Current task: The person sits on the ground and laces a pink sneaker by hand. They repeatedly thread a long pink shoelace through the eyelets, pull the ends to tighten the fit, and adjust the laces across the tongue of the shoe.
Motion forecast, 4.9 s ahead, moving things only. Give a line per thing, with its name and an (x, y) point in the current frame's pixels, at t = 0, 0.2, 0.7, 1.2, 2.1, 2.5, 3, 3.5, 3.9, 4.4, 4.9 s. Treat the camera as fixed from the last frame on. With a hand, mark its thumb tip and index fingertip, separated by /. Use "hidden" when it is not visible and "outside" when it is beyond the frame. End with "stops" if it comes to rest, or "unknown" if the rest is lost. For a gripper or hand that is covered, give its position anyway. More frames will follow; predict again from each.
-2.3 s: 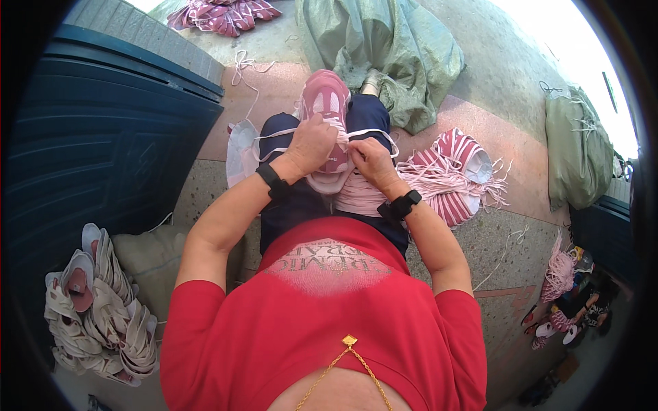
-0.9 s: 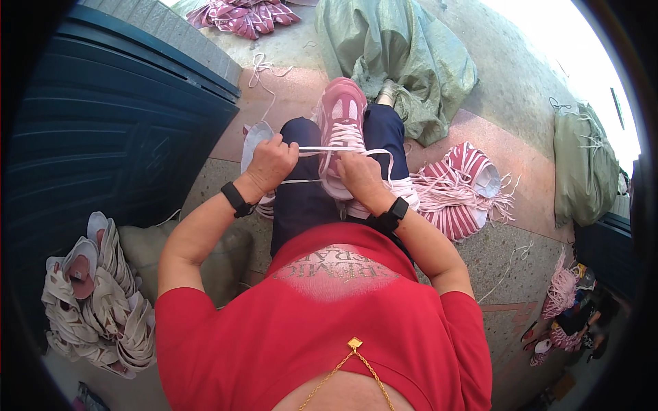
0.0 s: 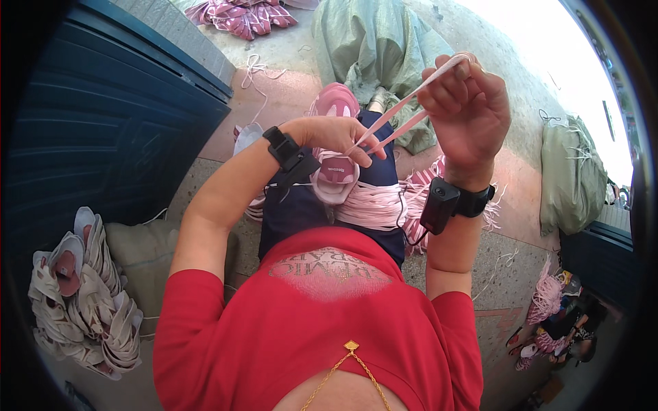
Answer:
pink shoelace: (375, 128) (347, 144) (337, 152) (334, 151) (336, 150) (337, 148) (336, 160) (336, 160) (336, 160) (336, 160) hidden
pink sneaker upper: (248, 141) (248, 141) (248, 141) (248, 141) (248, 141) (248, 141) (248, 141) (233, 155) (186, 139) (128, 176) (298, 190)
stack of pink shoe uppers: (254, 206) (254, 206) (254, 206) (254, 206) (254, 206) (254, 206) (254, 206) (254, 206) (204, 185) (214, 161) (221, 152)
left hand: (367, 152)/(371, 152) (307, 81)/(314, 89) (304, 145)/(305, 151) (306, 161)/(304, 159) (320, 169)/(312, 164) (319, 169)/(321, 164) (309, 111)/(308, 107) (237, 164)/(238, 168) (211, 138)/(209, 136) (233, 130)/(239, 131) (293, 187)/(295, 164)
right hand: (482, 67)/(475, 86) (504, 92)/(498, 101) (366, 168)/(366, 169) (360, 168)/(358, 164) (355, 169)/(360, 168) (358, 170)/(355, 164) (383, 99)/(384, 103) (497, 161)/(492, 171) (410, 110)/(411, 101) (260, 141)/(264, 143) (369, 156)/(362, 145)

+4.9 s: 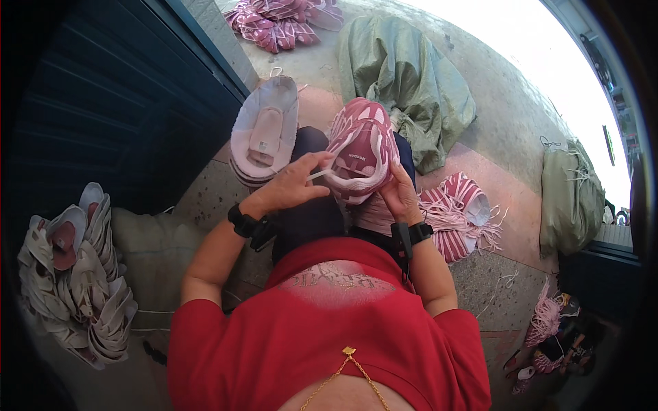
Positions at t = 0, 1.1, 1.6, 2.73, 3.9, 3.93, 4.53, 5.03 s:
pink sneaker upper: (361, 152) (356, 144) (354, 130) (361, 147) (361, 144) (361, 144) (361, 144) (362, 151)
pink shoelace: hidden hidden hidden hidden (393, 177) (405, 167) (396, 183) (366, 140)
stack of pink shoe uppers: (264, 134) (275, 162) stops
left hand: (323, 181)/(327, 159) (347, 194)/(347, 176) (340, 169)/(331, 155) (348, 125)/(334, 127) (384, 174)/(387, 162) (396, 181)/(399, 171) (366, 170)/(361, 187) (360, 165)/(360, 152)
right hand: (393, 160)/(385, 151) (368, 157)/(376, 147) (363, 167)/(370, 153) (356, 135)/(352, 127) (403, 174)/(404, 184) (415, 166)/(413, 176) (371, 182)/(369, 171) (374, 141)/(373, 144)

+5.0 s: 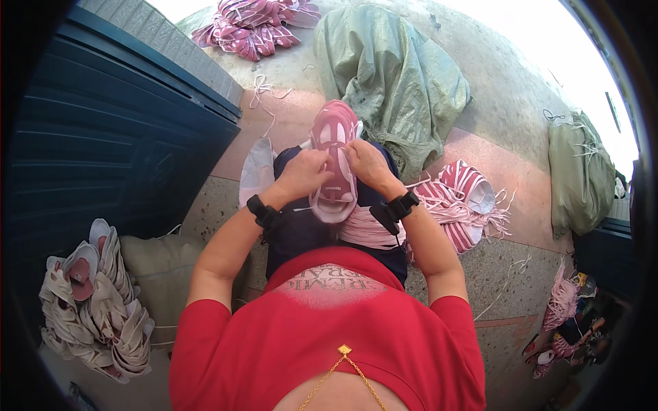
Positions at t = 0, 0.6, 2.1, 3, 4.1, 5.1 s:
pink shoelace: (338, 150) (330, 148) (320, 159) (335, 152) (340, 147) (332, 157)
left hand: (333, 178)/(332, 164) (341, 204)/(340, 198) (70, 244)/(66, 245) (303, 141)/(304, 141) (330, 142)/(331, 138) (309, 167)/(314, 165)
right hand: (347, 149)/(348, 151) (334, 149)/(341, 151) (515, 189)/(511, 186) (386, 156)/(385, 155) (349, 148)/(350, 145) (314, 221)/(316, 216)

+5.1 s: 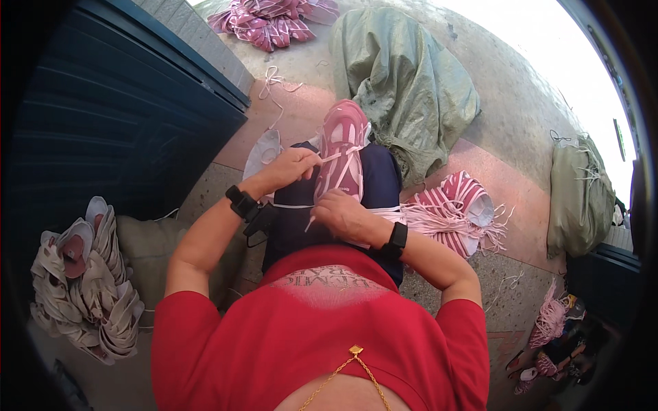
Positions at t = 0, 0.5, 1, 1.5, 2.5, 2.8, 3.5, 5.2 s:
pink sneaker upper: (342, 156) (338, 161) (339, 161) (337, 162) (337, 171) (337, 171) (337, 171) (346, 167)
pink shoelace: (340, 156) (330, 139) (340, 137) (334, 145) (341, 154) (343, 147) (336, 155) (407, 128)
left hand: (317, 164)/(322, 162) (323, 150)/(321, 151) (330, 146)/(331, 146) (332, 157)/(330, 148) (387, 206)/(391, 201) (338, 150)/(340, 148) (325, 139)/(328, 135) (365, 139)/(373, 126)
right hand: (317, 218)/(319, 213) (342, 138)/(350, 143) (346, 133)/(349, 140) (336, 154)/(338, 162) (393, 150)/(383, 160) (351, 141)/(339, 141) (352, 133)/(339, 136) unknown

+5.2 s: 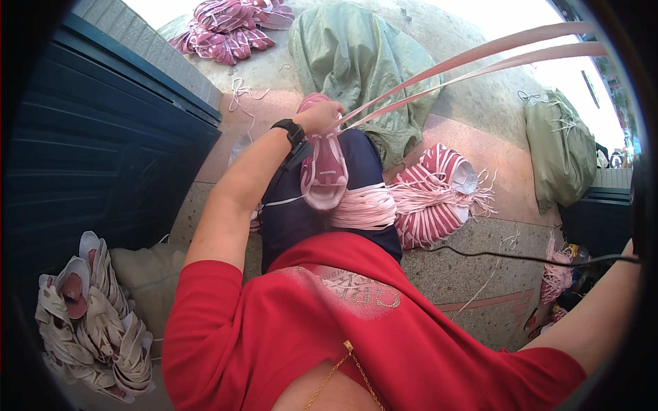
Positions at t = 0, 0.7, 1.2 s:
pink shoelace: (375, 108) (324, 136) (322, 141)
left hand: (338, 125)/(343, 112) (67, 157)/(67, 164) (299, 131)/(298, 147)

